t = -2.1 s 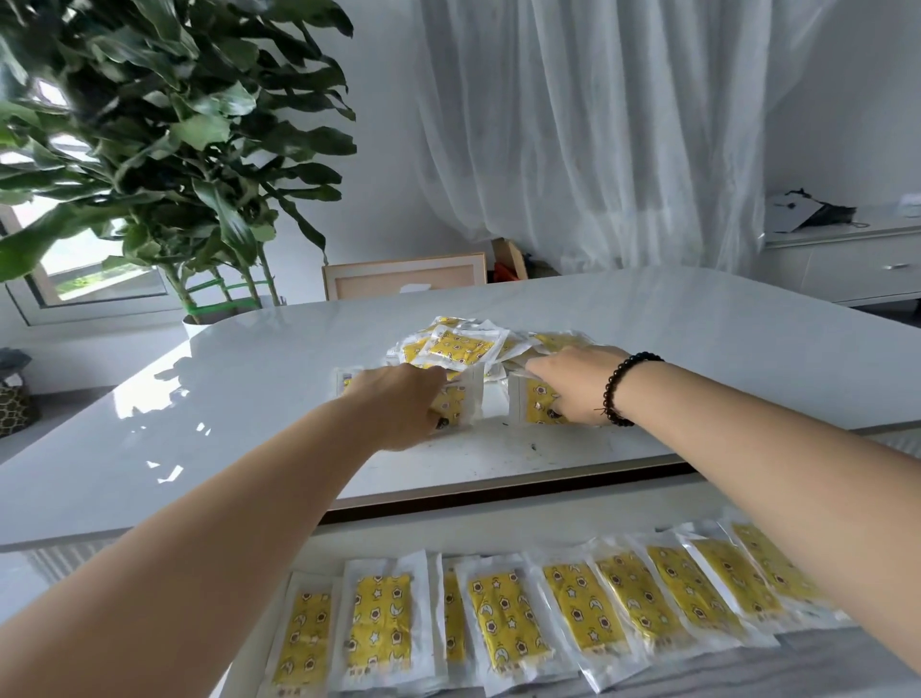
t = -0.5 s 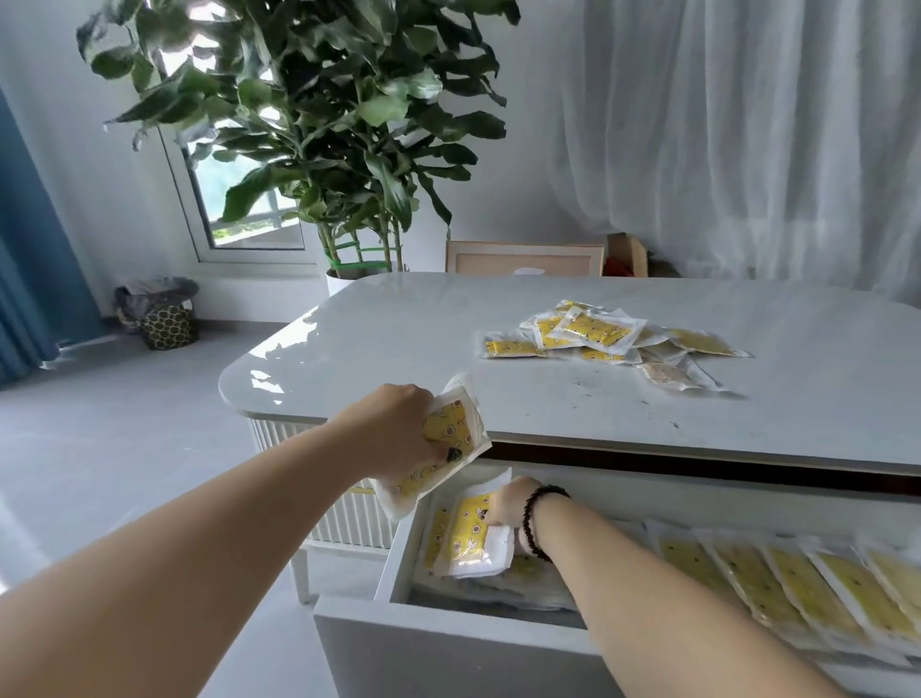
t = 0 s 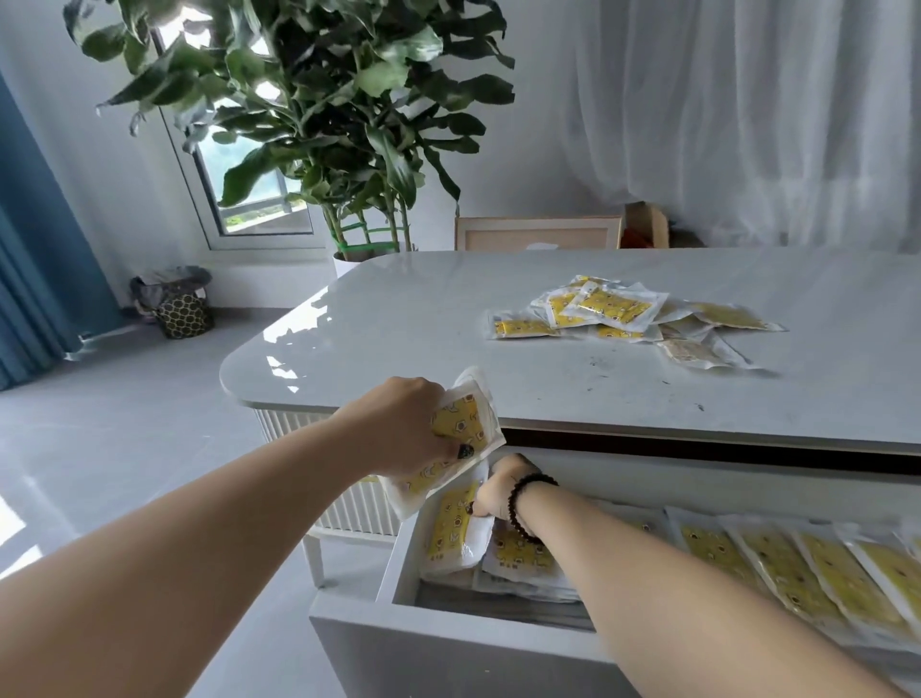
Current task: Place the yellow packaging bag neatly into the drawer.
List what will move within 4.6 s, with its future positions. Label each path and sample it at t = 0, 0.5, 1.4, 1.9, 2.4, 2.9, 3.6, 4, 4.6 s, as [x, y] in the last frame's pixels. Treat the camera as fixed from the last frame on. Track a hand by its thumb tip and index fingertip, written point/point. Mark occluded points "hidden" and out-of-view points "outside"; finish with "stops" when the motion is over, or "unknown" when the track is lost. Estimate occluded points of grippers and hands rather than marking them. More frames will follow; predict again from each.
yellow packet in clear wrapper: [446, 442] [438, 439] [577, 424] [600, 349] [614, 363] [606, 448] [628, 528] [607, 528] [604, 538]
left hand: [461, 443]/[439, 427] [456, 446]/[435, 430] [619, 422]/[584, 418] [631, 408]/[608, 368] [602, 413]/[553, 276] [586, 507]/[617, 409] [565, 526]/[580, 474] [584, 554]/[602, 500] [567, 567]/[573, 530]
right hand: [478, 506]/[496, 486] [502, 485]/[518, 485] [670, 455]/[659, 420] [679, 390]/[671, 381] [680, 416]/[665, 340] [677, 552]/[638, 475] [648, 558]/[647, 545] [599, 543]/[631, 534] [624, 555]/[657, 556]

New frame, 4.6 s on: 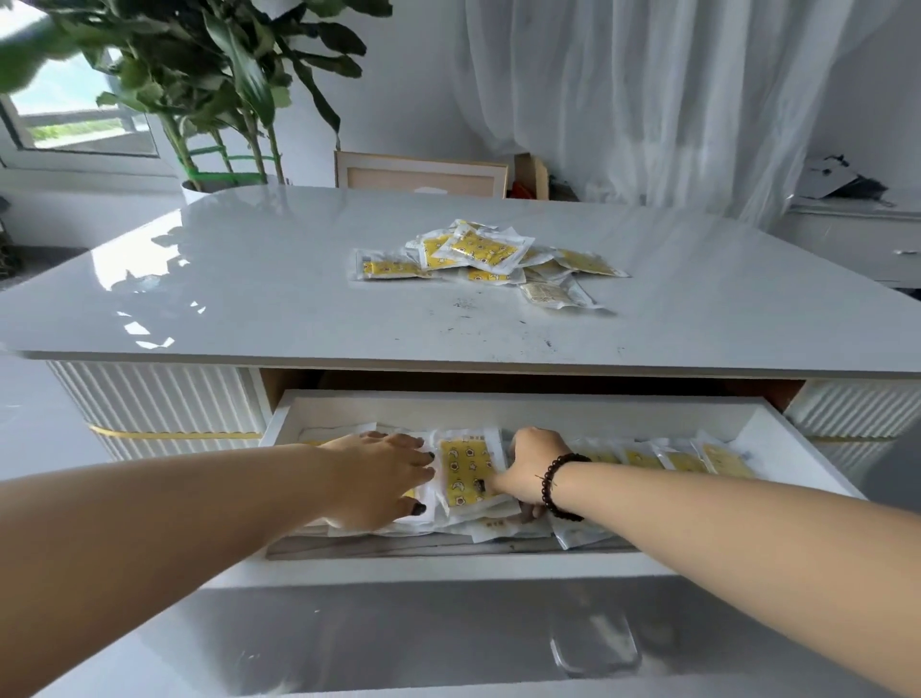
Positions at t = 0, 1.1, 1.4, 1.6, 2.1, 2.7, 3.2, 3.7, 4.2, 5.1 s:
small stack of yellow packets: hidden hidden hidden hidden hidden [463, 222] [436, 247] [404, 276] [445, 268] [413, 263]
yellow packet in clear wrapper: [547, 294] [549, 286] [533, 287] [532, 288] [525, 290] [537, 287] [531, 282] [416, 264] [445, 266] [412, 263]
left hand: [423, 500]/[435, 466] [470, 257]/[477, 250] [503, 274]/[487, 246] [464, 261]/[469, 265] [487, 275]/[513, 242] [422, 179]/[427, 194] unknown
right hand: [479, 484]/[509, 480] [530, 289]/[553, 275] [516, 295]/[535, 272] [530, 293]/[538, 282] [515, 299]/[524, 277] [525, 286]/[529, 284] [508, 287]/[521, 244] [431, 249]/[433, 241] [496, 244]/[502, 245] [533, 233]/[531, 220]

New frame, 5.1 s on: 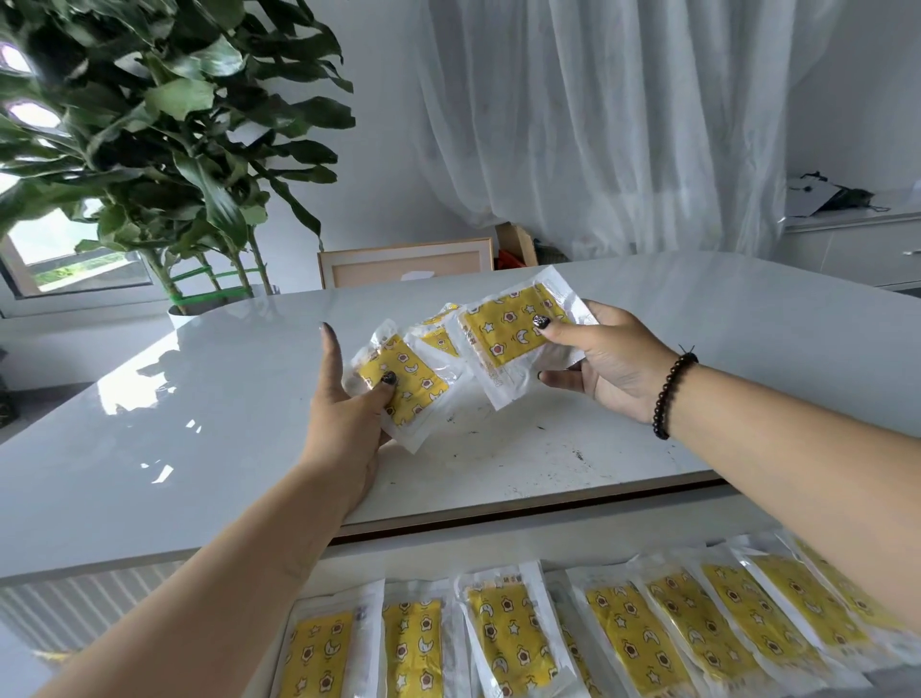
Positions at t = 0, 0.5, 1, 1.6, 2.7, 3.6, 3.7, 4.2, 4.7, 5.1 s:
small stack of yellow packets: [401, 380] [468, 396] [357, 373] [369, 373] [374, 377] [380, 379] [381, 380] [387, 381] stops
yellow packet in clear wrapper: [514, 325] [474, 393] [357, 373] hidden hidden hidden hidden hidden hidden hidden
yellow packet in clear wrapper: [438, 348] [438, 348] [438, 348] [438, 349] [489, 415] [546, 400] [546, 400] [546, 400] hidden hidden
yellow packet in clear wrapper: hidden hidden hidden hidden hidden [572, 338] [580, 361] [523, 362] [526, 398] [544, 400]
left hand: [394, 387]/[335, 320] [454, 402]/[443, 350] [358, 371]/[298, 363] [356, 375]/[359, 340] [361, 375]/[370, 343] [368, 372]/[377, 343] [369, 372]/[379, 343] [376, 373]/[385, 342] [389, 373]/[391, 344] [394, 375]/[394, 346]
right hand: [536, 327]/[530, 313] [487, 380]/[490, 331] [532, 352]/[538, 322] [493, 353]/[470, 356] [507, 384]/[536, 393] [539, 348]/[579, 331] [548, 364]/[571, 354] [533, 378]/[544, 358] [521, 423]/[528, 384] [519, 387]/[542, 372]

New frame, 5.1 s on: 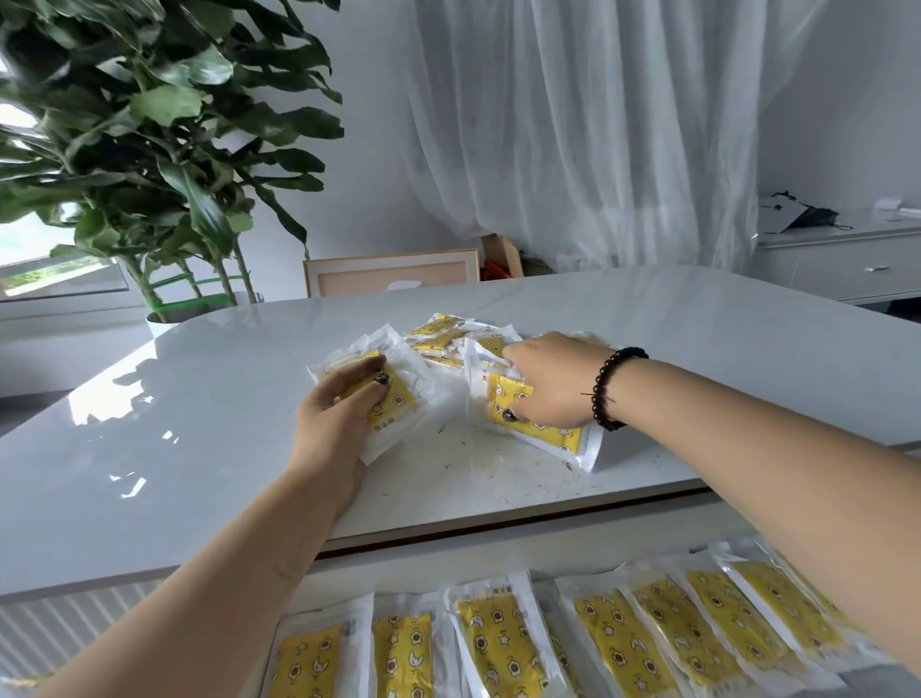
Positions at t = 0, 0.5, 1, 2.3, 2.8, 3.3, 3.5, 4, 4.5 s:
small stack of yellow packets: [380, 391] [384, 391] [396, 398] [453, 468] [589, 627] [755, 573] [832, 618] [742, 597] [766, 605]
yellow packet in clear wrapper: [535, 412] [594, 599] [569, 628] [570, 641] stops
left hand: [386, 386]/[386, 358] [388, 391]/[394, 362] [398, 393]/[403, 366] [439, 471]/[380, 382] [536, 571]/[541, 504] [688, 572]/[702, 547] [657, 636]/[647, 597] [638, 626]/[636, 583] [616, 592]/[639, 571]
right hand: [509, 399]/[533, 384] [545, 575]/[558, 548] [570, 605]/[570, 609] [562, 556]/[574, 584] [544, 490]/[549, 432] [709, 530]/[705, 502] [776, 569]/[828, 566] [729, 571]/[777, 567] [766, 563]/[768, 542]

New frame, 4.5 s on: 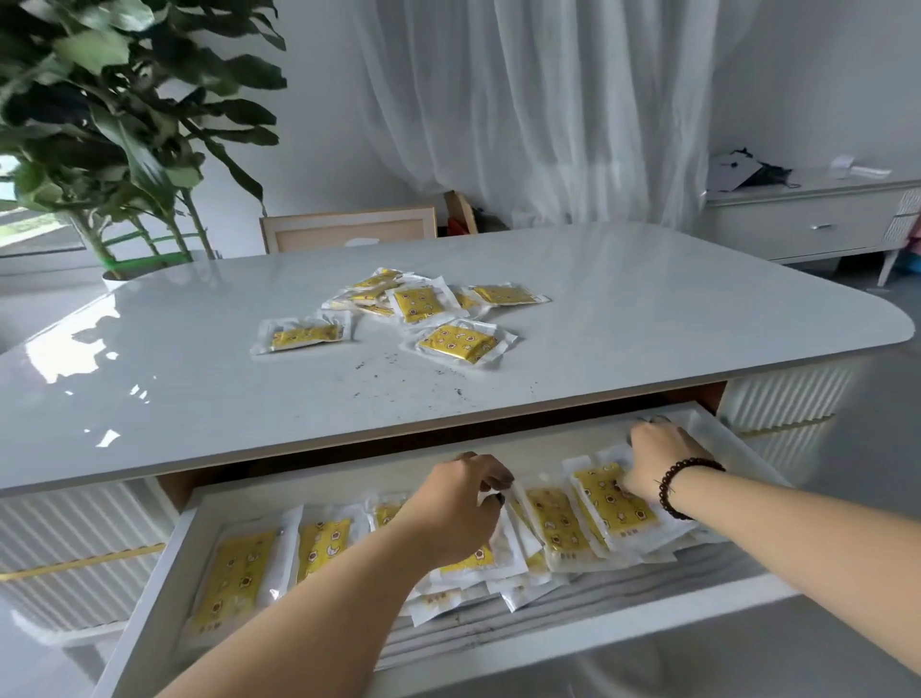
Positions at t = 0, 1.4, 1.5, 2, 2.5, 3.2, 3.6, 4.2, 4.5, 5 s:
yellow packet in clear wrapper: [459, 341] [376, 345] [337, 341] [305, 352] [338, 356] [353, 358] hidden hidden hidden hidden
yellow packet in clear wrapper: [417, 301] [417, 301] [417, 301] [417, 301] [451, 327] [397, 324] [359, 363] [352, 371] stops
yellow packet in clear wrapper: [505, 295] [505, 295] [505, 295] [505, 295] hidden hidden hidden [503, 289] [495, 292] [489, 337]
left hand: [492, 489]/[515, 474] [368, 345]/[341, 346] [335, 348]/[312, 351] [296, 356]/[278, 348] [326, 355]/[318, 349] [356, 355]/[351, 344] [350, 365]/[347, 361] [345, 375]/[341, 370] stops
right hand: [626, 469]/[632, 453] [384, 322]/[386, 311] [384, 289]/[384, 284] [396, 338]/[413, 313] [437, 330]/[485, 299] [406, 329]/[405, 313] [411, 306]/[414, 303] [461, 310]/[467, 317] [499, 319]/[474, 312] [473, 325]/[478, 315]

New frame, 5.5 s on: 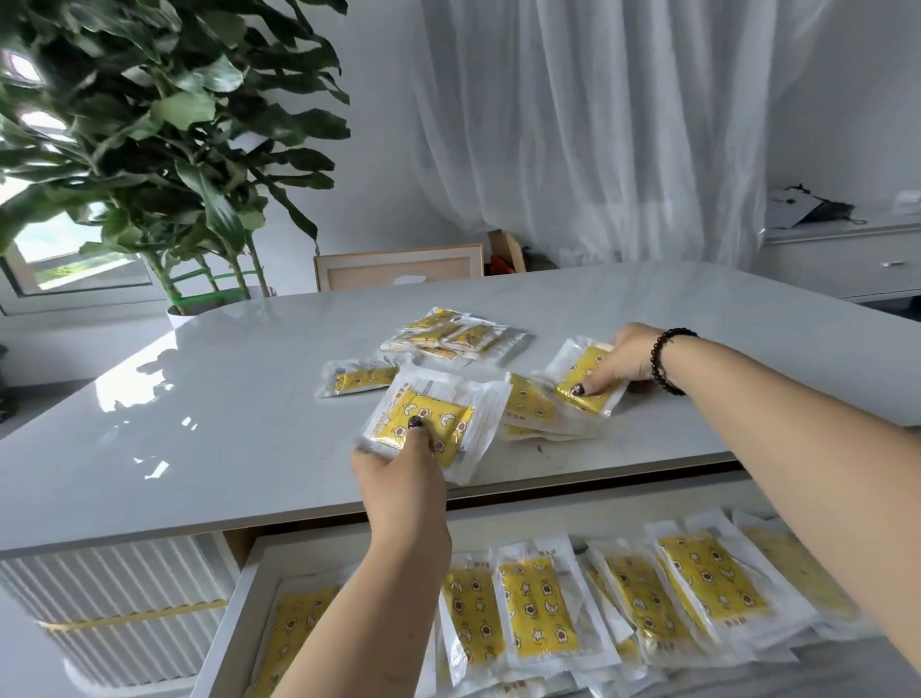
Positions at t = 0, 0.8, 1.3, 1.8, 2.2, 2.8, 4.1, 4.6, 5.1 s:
yellow packet in clear wrapper: [424, 423] [428, 426] [414, 425] [397, 428] [390, 430] [392, 429] [466, 428] [458, 432] [473, 459]
yellow packet in clear wrapper: [590, 377] [535, 388] [544, 364] [491, 396] [481, 405] [522, 405] [601, 383] [616, 370] [549, 370]
yellow packet in clear wrapper: [530, 402] [530, 402] [530, 402] hidden hidden hidden [548, 403] [549, 389] [493, 411]
left hand: [420, 428]/[403, 428] [415, 433]/[405, 396] [425, 416]/[382, 400] [403, 421]/[370, 403] [390, 424]/[360, 406] [392, 426]/[363, 404] [471, 395]/[482, 389] [466, 406]/[485, 404] [440, 394]/[500, 422]
right hand: [572, 396]/[607, 375] [527, 390]/[540, 374] [537, 366]/[543, 343] [489, 392]/[517, 353] [464, 434]/[476, 362] [483, 426]/[511, 380] [607, 404]/[556, 380] [610, 389]/[549, 374] [527, 378]/[498, 356]

